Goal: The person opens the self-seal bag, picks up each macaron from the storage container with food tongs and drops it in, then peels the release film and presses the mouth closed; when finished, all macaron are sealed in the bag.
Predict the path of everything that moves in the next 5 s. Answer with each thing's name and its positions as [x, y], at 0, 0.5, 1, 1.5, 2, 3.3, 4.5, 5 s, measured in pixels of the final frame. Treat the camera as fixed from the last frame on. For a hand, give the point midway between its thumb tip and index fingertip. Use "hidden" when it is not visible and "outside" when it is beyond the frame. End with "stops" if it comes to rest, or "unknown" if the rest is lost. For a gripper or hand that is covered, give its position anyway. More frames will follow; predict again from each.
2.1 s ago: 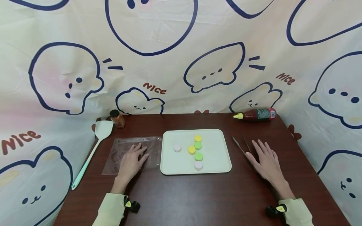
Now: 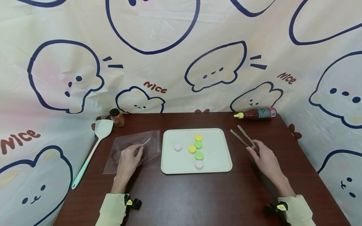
metal food tongs: [246, 141] [237, 149] [220, 166] [216, 168] [215, 168] [217, 152] [170, 148] [163, 149]
pale purple macaron: [199, 164] [199, 164] [199, 164] [199, 164] [199, 164] [201, 147] [156, 149] [150, 151]
right hand: [246, 145] [236, 155] [222, 171] [216, 173] [215, 172] [218, 156] [170, 150] [165, 153]

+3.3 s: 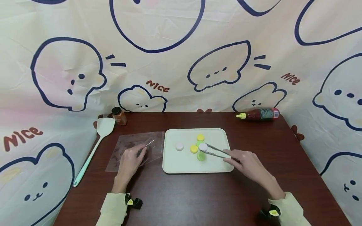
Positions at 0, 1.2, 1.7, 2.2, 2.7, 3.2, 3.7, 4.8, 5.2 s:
metal food tongs: [219, 153] [172, 148] [166, 148] [164, 146] [158, 148] [154, 150] [150, 149] [160, 147] [186, 143]
pale purple macaron: [203, 147] [157, 148] [151, 150] [151, 147] hidden hidden hidden hidden hidden
right hand: [220, 156] [171, 149] [167, 152] [163, 149] [157, 151] [152, 154] [147, 154] [163, 151] [186, 147]

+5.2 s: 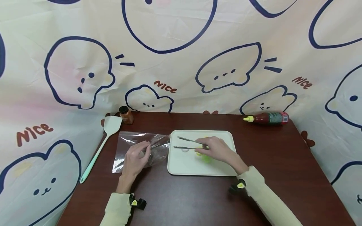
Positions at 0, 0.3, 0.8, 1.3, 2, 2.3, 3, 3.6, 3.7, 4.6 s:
metal food tongs: [192, 144] [205, 145] [219, 148] [224, 159] [221, 163] [221, 163] [222, 163] [227, 149] [227, 146] [197, 142]
green macaron: [207, 159] [207, 159] [207, 159] [207, 159] [207, 159] [207, 158] [207, 157] [212, 143] [212, 141] [182, 140]
right hand: [192, 148] [205, 148] [219, 152] [224, 164] [221, 168] [222, 168] [222, 167] [228, 153] [228, 150] [197, 144]

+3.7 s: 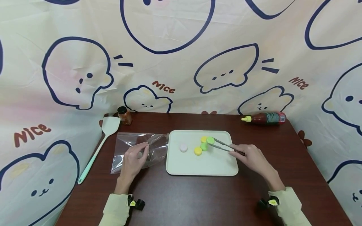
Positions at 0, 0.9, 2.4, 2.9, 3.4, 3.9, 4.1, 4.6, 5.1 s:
metal food tongs: [226, 146] [196, 142] [156, 146] [152, 145] [152, 144] [167, 141] [173, 142] [189, 142] [205, 143]
green macaron: [210, 141] [181, 140] hidden [137, 141] [135, 144] stops
right hand: [226, 150] [196, 144] [153, 147] [150, 148] [150, 147] [165, 143] [171, 145] [188, 145] [204, 147]

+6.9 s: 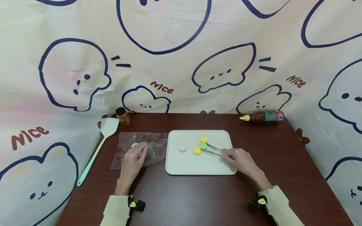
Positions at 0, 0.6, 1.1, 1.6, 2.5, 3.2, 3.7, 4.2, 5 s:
metal food tongs: [218, 151] [218, 151] [220, 149] [217, 147] [185, 147] [164, 146] [157, 145] [153, 144] [154, 142]
green macaron: [203, 146] [204, 146] [207, 144] [203, 141] [169, 145] [149, 145] [142, 142] [139, 139] [139, 140]
right hand: [217, 154] [219, 154] [221, 153] [217, 150] [185, 149] [163, 147] [155, 148] [152, 146] [155, 147]

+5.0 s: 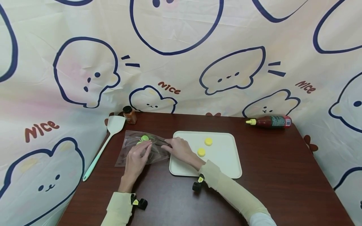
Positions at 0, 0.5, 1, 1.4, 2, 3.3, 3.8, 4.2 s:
metal food tongs: [159, 142] [174, 144] [203, 140] [217, 142] [222, 148] [222, 147] [221, 146] [218, 147]
right hand: [160, 147] [175, 148] [201, 143] [217, 146] [221, 151] [222, 150] [221, 148] [218, 149]

